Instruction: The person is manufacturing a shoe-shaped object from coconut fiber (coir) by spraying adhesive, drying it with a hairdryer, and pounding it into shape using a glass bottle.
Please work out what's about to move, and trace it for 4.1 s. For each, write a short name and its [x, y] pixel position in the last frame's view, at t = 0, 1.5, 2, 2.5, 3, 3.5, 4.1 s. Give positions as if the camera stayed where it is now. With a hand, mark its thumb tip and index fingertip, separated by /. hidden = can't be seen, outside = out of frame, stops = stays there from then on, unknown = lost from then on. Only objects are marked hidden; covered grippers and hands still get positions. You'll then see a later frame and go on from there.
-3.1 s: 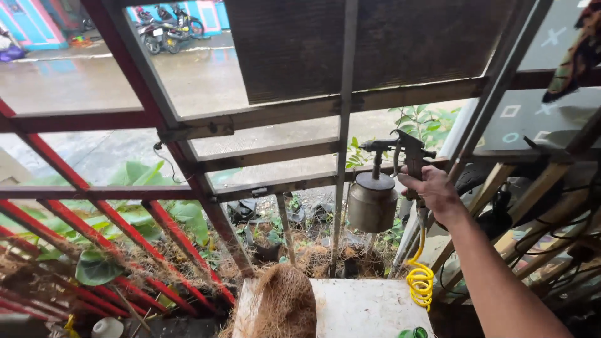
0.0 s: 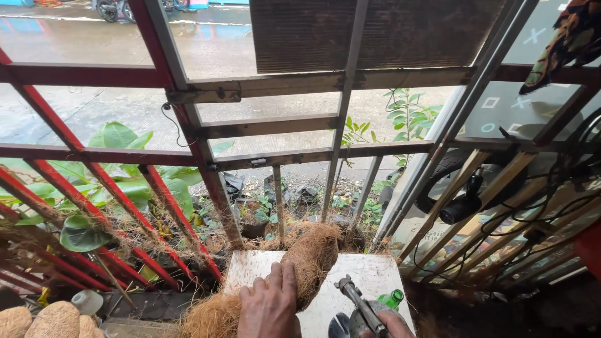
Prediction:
metal spray gun with yellow coiled hose: [366, 315] [368, 311] [372, 312] [371, 317] [352, 332] outside outside
shoe mold wrapped in coconut fiber: [289, 280] [288, 290] [277, 293] [270, 293] [276, 291] [287, 309] [278, 333]
left hand: [282, 308]/[287, 260] [285, 308]/[290, 274] [279, 309]/[287, 276] [266, 309]/[282, 277] [267, 313]/[286, 278] [264, 337]/[265, 292] outside/[254, 314]
right hand: [362, 335]/[371, 320] [360, 315]/[370, 301] [370, 319]/[375, 311] [365, 322]/[370, 312] outside/[351, 328] outside/[346, 337] outside/[352, 336]

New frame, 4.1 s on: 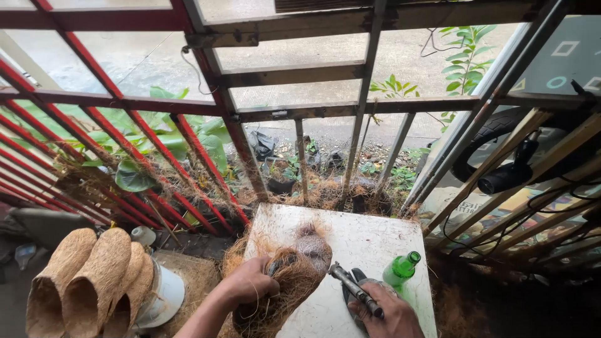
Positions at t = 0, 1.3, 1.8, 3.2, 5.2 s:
metal spray gun with yellow coiled hose: [361, 297] outside [394, 318] [424, 297] [379, 116]
shoe mold wrapped in coconut fiber: [287, 278] [269, 332] [303, 315] [320, 302] hidden
left hand: [274, 292]/[267, 259] outside/[260, 314] [300, 335]/[309, 325] outside/[289, 308] unknown
right hand: [349, 306]/[360, 292] outside outside [448, 315]/[442, 310] [418, 74]/[416, 84]

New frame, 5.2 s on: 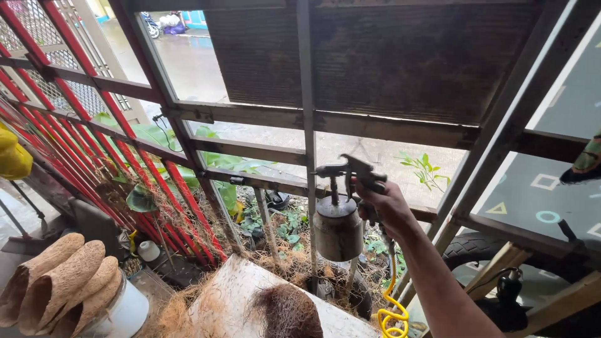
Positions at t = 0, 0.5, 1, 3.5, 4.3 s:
metal spray gun with yellow coiled hose: [346, 207] [349, 203] [352, 228] stops
right hand: [358, 181]/[358, 189] [372, 209]/[369, 209] [525, 317]/[514, 319] unknown

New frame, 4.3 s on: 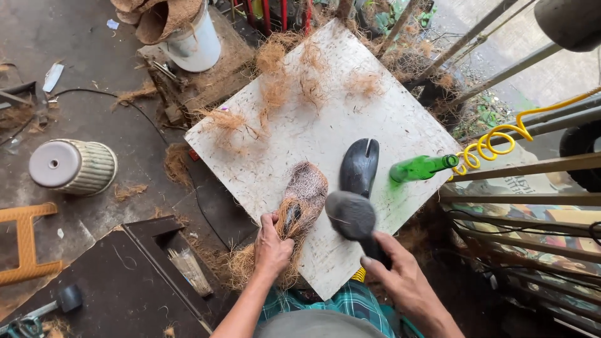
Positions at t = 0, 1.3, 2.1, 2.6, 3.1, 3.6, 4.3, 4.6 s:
black hairdryer: [354, 221] [351, 190] [346, 190] [339, 188] [341, 189] [341, 189] [343, 177] [341, 173]
right hand: [367, 264]/[360, 236] [349, 228]/[353, 210] [346, 226]/[351, 209] [340, 223]/[344, 207] [342, 223]/[345, 208] [342, 224]/[345, 208] [341, 212]/[344, 199] [339, 209]/[342, 194]

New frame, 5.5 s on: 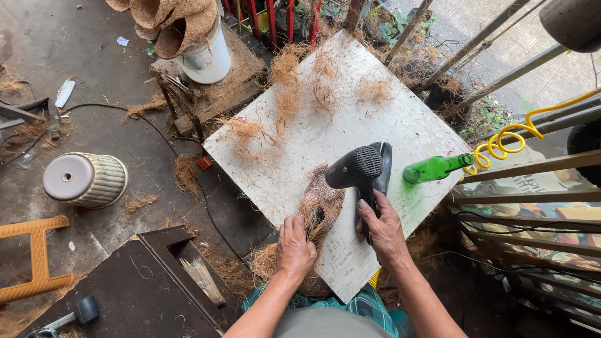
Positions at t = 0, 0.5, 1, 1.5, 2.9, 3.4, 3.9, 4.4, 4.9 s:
black hairdryer: [358, 171] [343, 180] [370, 183] [367, 191] [359, 173] [357, 160] [337, 171] [341, 175] [366, 186]
right hand: [360, 205]/[359, 192] [350, 212]/[350, 198] [373, 216]/[375, 202] [371, 223]/[370, 212] [361, 205]/[361, 193] [359, 192]/[359, 178] [347, 202]/[348, 187] [352, 203]/[352, 189] [373, 217]/[370, 206]

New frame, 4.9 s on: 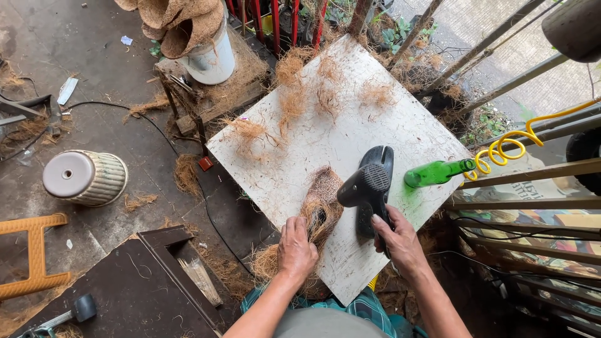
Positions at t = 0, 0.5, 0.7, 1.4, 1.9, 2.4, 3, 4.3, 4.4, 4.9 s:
black hairdryer: [367, 189] [368, 203] [369, 205] [371, 193] [364, 172] [338, 172] [359, 182] [359, 159] [350, 161] [366, 178]
left hand: [303, 242]/[303, 219] [330, 237]/[300, 214] [316, 232]/[304, 218] stops
right hand: [374, 219]/[371, 208] [375, 235]/[373, 221] [375, 237]/[373, 223] [374, 226]/[372, 215] [368, 198]/[367, 192] [349, 198]/[349, 189] [368, 210]/[367, 202] [361, 181]/[361, 178] [356, 185]/[357, 181] [370, 203]/[370, 198]

